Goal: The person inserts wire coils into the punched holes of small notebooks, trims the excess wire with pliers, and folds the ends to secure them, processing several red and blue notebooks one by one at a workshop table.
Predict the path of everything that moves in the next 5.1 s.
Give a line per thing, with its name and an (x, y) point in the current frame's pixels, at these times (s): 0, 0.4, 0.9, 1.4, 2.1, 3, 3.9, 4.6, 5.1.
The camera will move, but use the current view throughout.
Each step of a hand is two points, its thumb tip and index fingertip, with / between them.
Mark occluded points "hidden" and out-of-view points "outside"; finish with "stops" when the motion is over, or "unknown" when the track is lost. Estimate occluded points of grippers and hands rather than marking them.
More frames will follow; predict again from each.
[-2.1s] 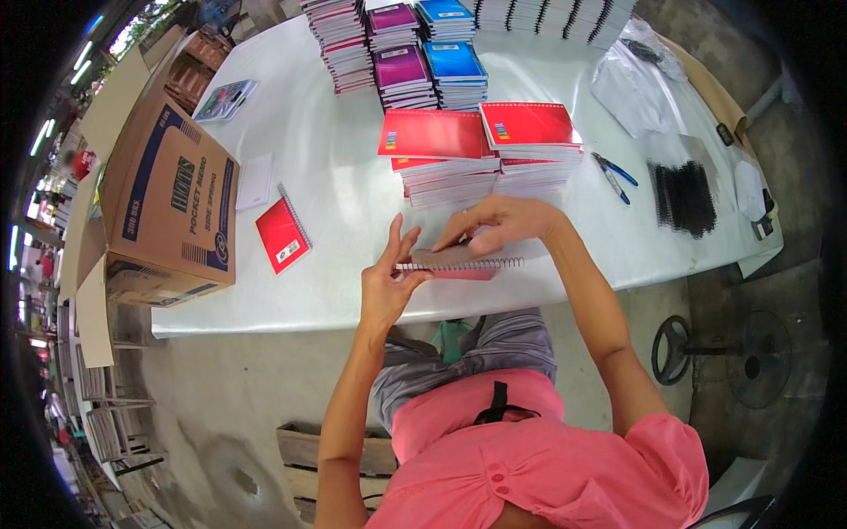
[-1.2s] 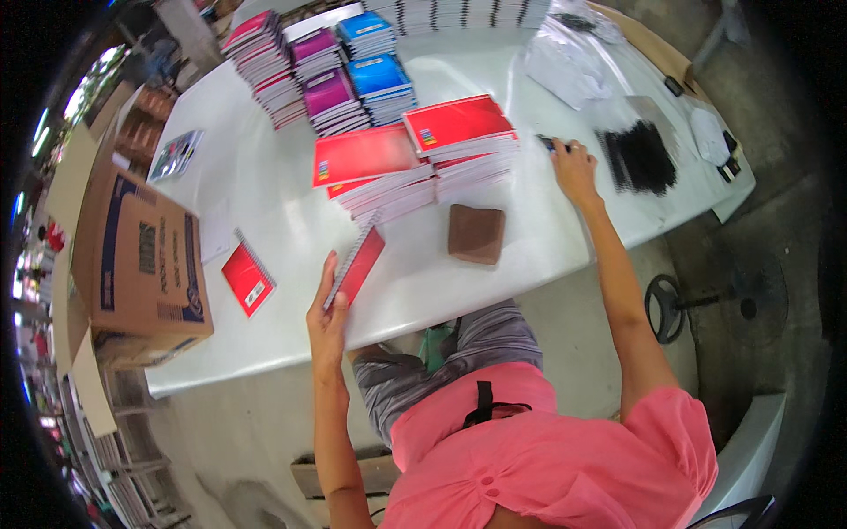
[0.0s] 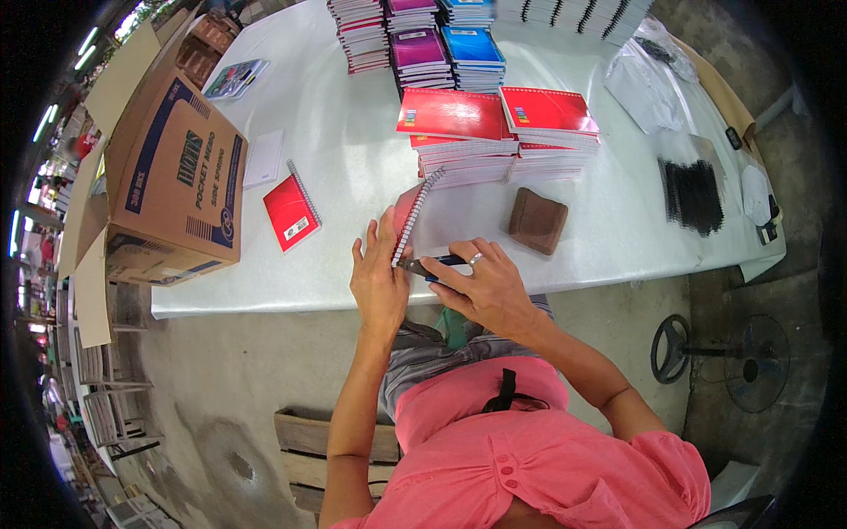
blue-handled pliers: (430, 267) (488, 259) (619, 213) stops
red pocket notebook: (412, 218) (392, 215) (296, 193) (272, 210) (286, 214) stops
red pocket notebook: (453, 114) (453, 114) (453, 114) (453, 114) (442, 125) (444, 251) (440, 254) stops
black wire coil: hidden hidden hidden hidden hidden hidden (667, 162) (510, 232) (525, 246)
left hand: (398, 254)/(391, 210) (384, 251)/(373, 207) (251, 223)/(262, 177) (272, 226)/(261, 205) (353, 182)/(330, 166) (458, 251)/(457, 196) (453, 247)/(461, 209) (458, 247)/(462, 205) (471, 254)/(478, 213)
right hand: (439, 286)/(425, 260) (484, 267)/(471, 247) (501, 205)/(523, 163) (317, 242)/(293, 235) (469, 167)/(452, 141) (467, 267)/(454, 243) (667, 162)/(671, 162) (501, 245)/(494, 231) (487, 253)/(495, 242)

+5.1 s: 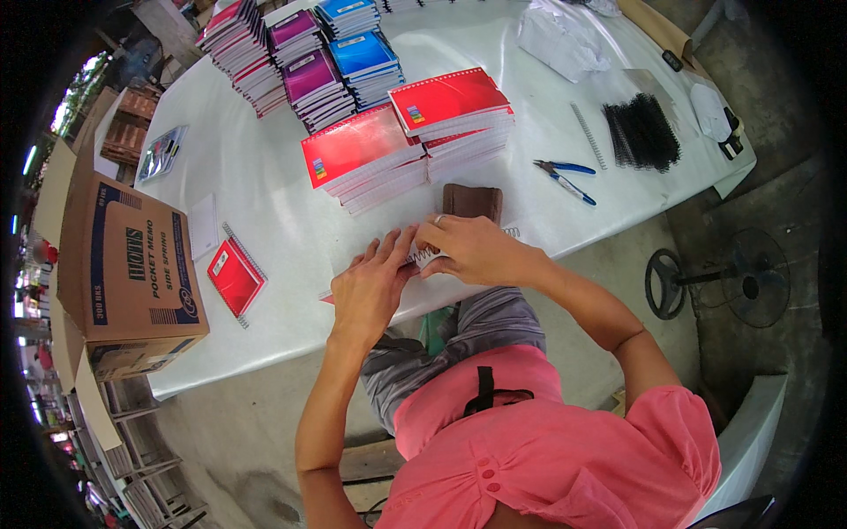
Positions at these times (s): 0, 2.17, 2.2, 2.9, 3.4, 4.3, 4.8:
brown square pad: (472, 206) (384, 272) (386, 266) (378, 264) (460, 218) stops
blue-handled pliers: (562, 176) (562, 176) (562, 176) (562, 176) (562, 176) (396, 295) (391, 302)
red pocket notebook: (377, 279) (383, 287) (383, 285) (392, 285) (344, 261) stops
black wire coil: (463, 245) (422, 277) (418, 278) (392, 280) (348, 265) (360, 250) (355, 254)
left hand: (411, 268)/(406, 225) (383, 286)/(313, 239) (384, 285)/(315, 238) (379, 291)/(330, 247) (347, 296)/(328, 260) (360, 291)/(336, 254) (358, 296)/(332, 259)
right hand: (425, 264)/(432, 249) (411, 265)/(385, 259) (407, 272)/(387, 261) (402, 273)/(380, 259) (505, 217)/(504, 176) (407, 313)/(389, 284) (402, 316)/(393, 306)

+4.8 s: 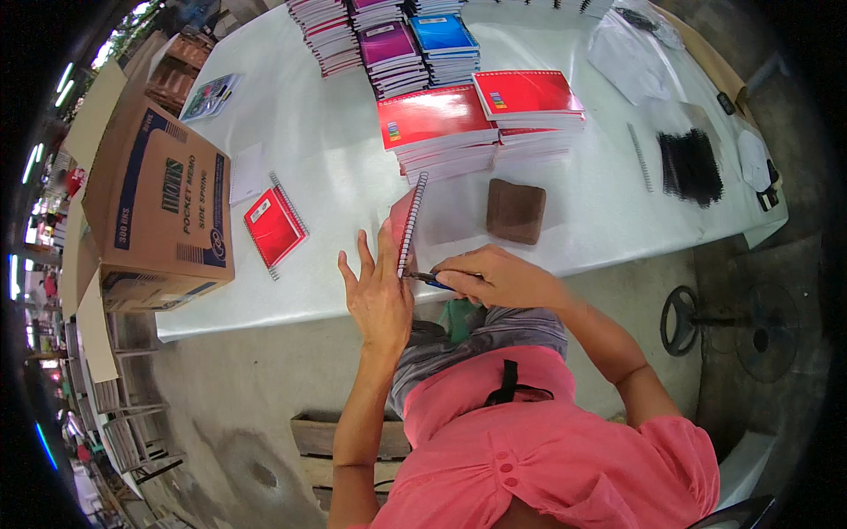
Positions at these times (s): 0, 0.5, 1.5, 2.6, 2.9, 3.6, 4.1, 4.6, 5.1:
brown square pad: (515, 212) (515, 212) (515, 212) (515, 212) (515, 212) (515, 212) (515, 212) (514, 213) (481, 246)
blue-handled pliers: (439, 279) (617, 179) (618, 189) stops
red pocket notebook: (406, 225) (268, 215) (274, 219) stops
red pocket notebook: (431, 115) (431, 115) (377, 118) (450, 274) (459, 269) (447, 267) (443, 267) (438, 275) (433, 270)
black wire coil: (413, 224) (291, 207) hidden (291, 208) stops
black wire coil: (641, 157) (641, 157) (641, 157) (641, 157) (643, 136) (524, 236) (526, 240) (518, 261) (516, 256)
left hand: (403, 267)/(387, 225) (311, 240)/(274, 212) (325, 138)/(333, 131) (452, 267)/(459, 227) (451, 263)/(463, 221) (465, 261)/(465, 216) (467, 265)/(456, 221) (475, 285)/(476, 234) (460, 278)/(441, 203)
right hand: (448, 294)/(439, 284) (615, 186)/(617, 173) (529, 247)/(524, 250) (597, 146)/(594, 139) (632, 132)/(636, 126) (491, 251)/(485, 235) (487, 251)/(484, 241) (514, 239)/(513, 215) (518, 246)/(481, 244)

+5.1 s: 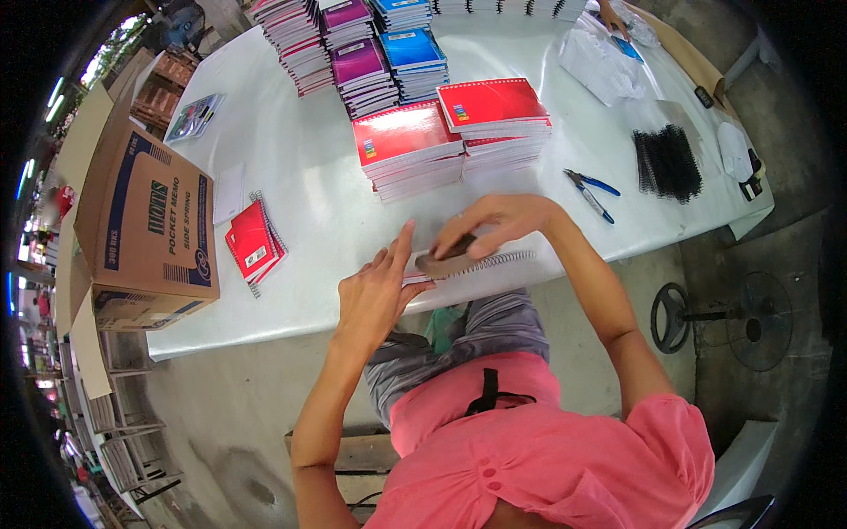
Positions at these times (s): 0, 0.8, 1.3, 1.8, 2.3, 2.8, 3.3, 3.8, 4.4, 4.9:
brown square pad: (447, 257) (426, 248) (414, 242) (398, 249) (392, 254) (432, 206) (426, 226) stops
blue-handled pliers: (589, 189) (589, 189) (589, 189) (589, 189) (589, 189) (589, 189) (589, 189) (564, 184) (406, 308) (464, 277)
red pocket notebook: (397, 283) (388, 277) (398, 264) (402, 264) (408, 265) (401, 265) (390, 265) (356, 268) (363, 263) (348, 263)
black wire coil: (479, 264) (451, 265) (436, 253) (428, 252) (424, 258) (393, 256) (393, 254) (365, 266) (378, 261) (352, 256)
left hand: (431, 289)/(407, 218) (420, 286)/(393, 220) (401, 274)/(351, 205) (395, 268)/(338, 218) (398, 270)/(337, 220) (372, 275)/(365, 251) (361, 282)/(344, 250) (357, 293)/(343, 269) (389, 294)/(369, 266) (353, 288)/(332, 259)
right hand: (481, 254)/(447, 255) (437, 252)/(426, 242) (425, 242)/(413, 237) (406, 230)/(391, 235) (402, 246)/(392, 245) (466, 221)/(459, 188) (599, 218)/(601, 201) (555, 194)/(558, 173) (412, 325)/(405, 292) (450, 289)/(448, 278)

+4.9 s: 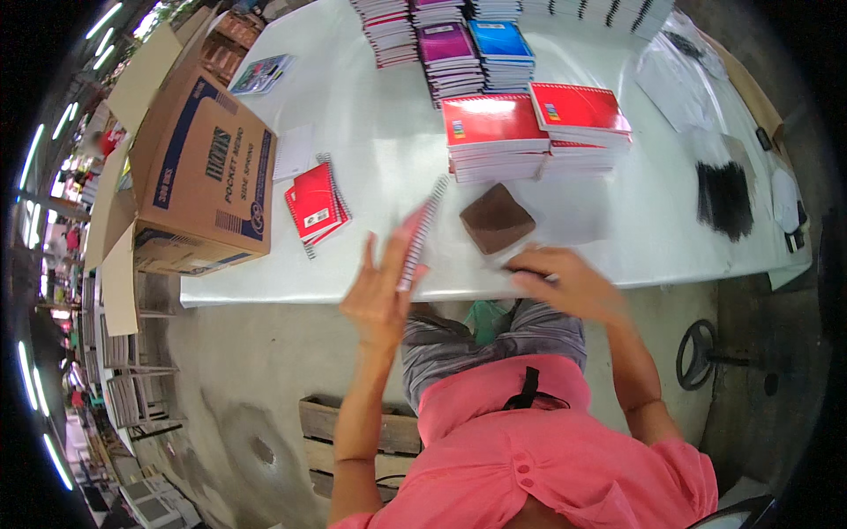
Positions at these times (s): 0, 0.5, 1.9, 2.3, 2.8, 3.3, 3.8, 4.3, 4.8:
brown square pad: (498, 220) (498, 220) (498, 220) (499, 211) (529, 217) stops
blue-handled pliers: (529, 272) (640, 201) (644, 212) stops
red pocket notebook: (416, 238) (294, 182) (310, 195) stops
red pocket notebook: (491, 119) (491, 119) (488, 135) (410, 218) (447, 261) (443, 267) (439, 261) (451, 254) (449, 257)
black wire coil: (423, 231) (300, 174) (329, 195) stops
black wire coil: hidden hidden hidden hidden hidden hidden hidden (710, 178) (531, 231)
left hand: (417, 265)/(403, 231) (295, 203)/(279, 185) (398, 182)/(409, 175) (388, 211)/(398, 191) (433, 267)/(412, 215) (470, 267)/(468, 219) (476, 256)/(478, 208) (477, 251)/(481, 204) (473, 249)/(480, 209)
right hand: (517, 281)/(514, 270) (638, 202)/(649, 188) (503, 176)/(479, 150) (481, 255)/(470, 226) (464, 268)/(464, 253) (500, 254)/(484, 237) (682, 187)/(694, 176) (711, 175)/(710, 165) (530, 234)/(525, 222)

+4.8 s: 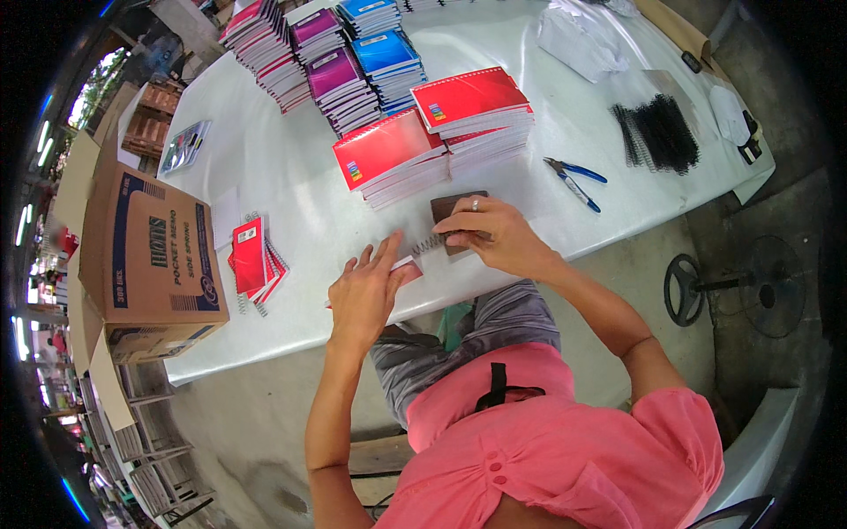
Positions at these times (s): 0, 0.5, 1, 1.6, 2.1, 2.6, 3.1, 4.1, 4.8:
brown square pad: (458, 220) (458, 220) (458, 220) (464, 222) (464, 231) (416, 246) (425, 233) (429, 235) (438, 228)
red pocket notebook: (379, 284) (376, 283) (375, 284) (381, 293) (374, 300) (376, 283) (383, 275) (377, 287) (360, 287)
black wire coil: (453, 235) (450, 233) (458, 245) (469, 275) (453, 274) (454, 262) (461, 257) (465, 267) (425, 267)
left hand: (404, 268)/(399, 228) (408, 271)/(399, 230) (412, 274)/(397, 234) (431, 289)/(427, 246) (420, 300)/(417, 249) (411, 287)/(376, 223) (409, 279)/(373, 218) (408, 287)/(372, 231) (385, 285)/(374, 256)
right hand: (453, 238)/(443, 229) (443, 239)/(433, 230) (438, 262)/(431, 248) (485, 252)/(464, 224) (490, 251)/(456, 219) (437, 263)/(405, 249) (440, 253)/(415, 228) (448, 261)/(424, 226) (456, 284)/(443, 272)

